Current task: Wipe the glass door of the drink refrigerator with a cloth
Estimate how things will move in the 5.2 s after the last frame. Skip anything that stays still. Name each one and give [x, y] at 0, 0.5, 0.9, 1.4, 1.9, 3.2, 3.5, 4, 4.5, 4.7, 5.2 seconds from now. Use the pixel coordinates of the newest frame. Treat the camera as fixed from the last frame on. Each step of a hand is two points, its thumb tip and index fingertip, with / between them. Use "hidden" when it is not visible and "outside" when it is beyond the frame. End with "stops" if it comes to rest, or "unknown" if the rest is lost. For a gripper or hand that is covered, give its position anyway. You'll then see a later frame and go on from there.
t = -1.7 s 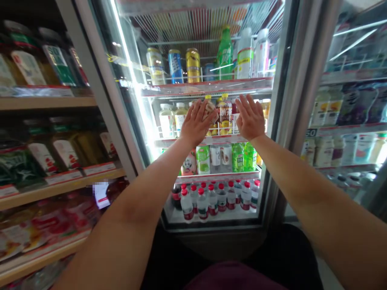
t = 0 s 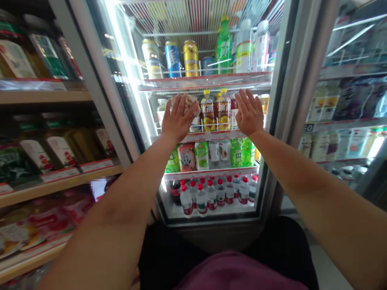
beige cleaning cloth: [186, 106] [181, 99] [178, 102] [168, 101] [164, 107] [157, 112] [156, 102] [166, 106] [172, 107] [171, 103] [177, 107]
left hand: [193, 116]/[198, 102] [189, 110]/[191, 95] [185, 114]/[187, 98] [179, 114]/[179, 96] [175, 119]/[172, 100] [167, 121]/[164, 104] [169, 111]/[163, 96] [176, 117]/[173, 99] [178, 118]/[178, 100] [178, 116]/[179, 98] [183, 117]/[186, 100]

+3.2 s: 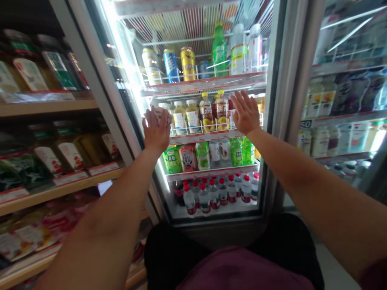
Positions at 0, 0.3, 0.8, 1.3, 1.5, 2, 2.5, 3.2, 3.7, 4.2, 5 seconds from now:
beige cleaning cloth: [158, 117] [157, 107] [166, 110] [172, 111] [170, 108] [177, 111] [187, 113] [193, 108] [197, 109] [203, 108] [208, 106]
left hand: [167, 125]/[164, 109] [169, 115]/[163, 102] [176, 120]/[173, 103] [178, 121]/[177, 104] [178, 119]/[178, 102] [183, 120]/[185, 104] [190, 123]/[194, 108] [197, 119]/[202, 105] [198, 119]/[204, 105] [202, 117]/[210, 103] [210, 117]/[218, 103]

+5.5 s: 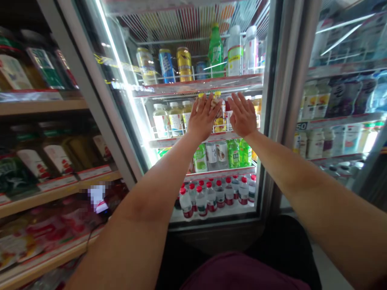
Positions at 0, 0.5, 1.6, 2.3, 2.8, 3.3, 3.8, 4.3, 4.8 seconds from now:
beige cleaning cloth: [210, 106] [209, 108] [227, 106] [225, 107] [221, 109] [217, 113] [210, 113] [201, 111] [199, 115]
left hand: [212, 117]/[221, 103] [207, 112]/[202, 92] [177, 124]/[169, 106] stops
right hand: [232, 114]/[225, 97] [210, 116]/[202, 103] [228, 116]/[222, 102] [226, 116]/[217, 107] [223, 118]/[215, 109] [219, 121]/[210, 110] [212, 121]/[204, 111] [205, 119]/[195, 109] [203, 125]/[193, 115]

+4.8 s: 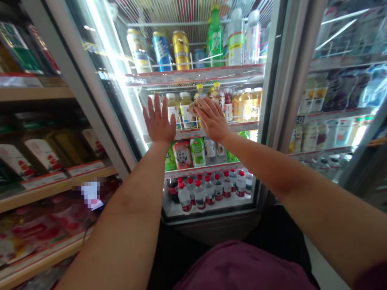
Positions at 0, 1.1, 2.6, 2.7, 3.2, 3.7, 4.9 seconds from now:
beige cleaning cloth: [198, 108] [192, 111] [186, 118] [185, 117] [194, 97] [203, 97] [219, 95]
right hand: [203, 118]/[192, 108] [197, 121]/[184, 112] [193, 126]/[179, 120] [193, 125]/[179, 118] [200, 105]/[186, 93] [209, 108]/[197, 97] [222, 107]/[213, 95]

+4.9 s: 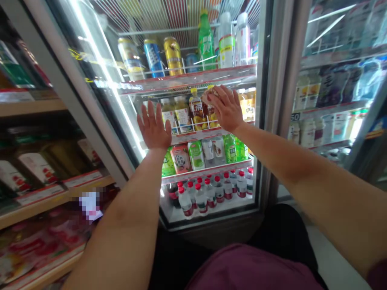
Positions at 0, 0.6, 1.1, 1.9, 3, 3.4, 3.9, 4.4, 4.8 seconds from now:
beige cleaning cloth: [213, 97] [219, 101] [224, 97] [223, 103] [206, 107] [206, 103] [216, 113] [203, 117] [200, 115]
left hand: [170, 121]/[159, 104] [170, 121]/[159, 105] [170, 120]/[159, 106] [169, 121]/[160, 105] [216, 119]/[219, 104] [215, 119]/[218, 102] [214, 125]/[227, 114] [202, 127]/[215, 116] [200, 125]/[211, 112]
right hand: [216, 109]/[207, 97] [221, 111]/[212, 100] [225, 107]/[218, 95] [223, 112]/[216, 100] [237, 106]/[237, 90] [234, 108]/[237, 91] [236, 110]/[236, 92] stops

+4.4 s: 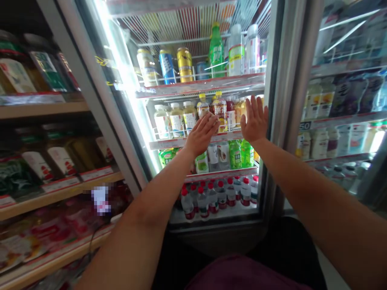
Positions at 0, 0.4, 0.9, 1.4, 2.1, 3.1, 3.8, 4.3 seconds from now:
beige cleaning cloth: [209, 122] [206, 119] [200, 117] [190, 116] [187, 130] [175, 139] [155, 137] [146, 133]
left hand: [208, 131]/[221, 121] [206, 128]/[217, 117] [199, 128]/[211, 117] [192, 129]/[202, 115] [190, 140]/[197, 129] [180, 148]/[185, 137] [165, 144]/[163, 131] [159, 141]/[155, 128]
right hand: [243, 117]/[244, 100] [243, 117]/[244, 100] [243, 117]/[244, 100] [243, 117]/[244, 100] [209, 121]/[205, 105] [193, 130]/[184, 116] stops

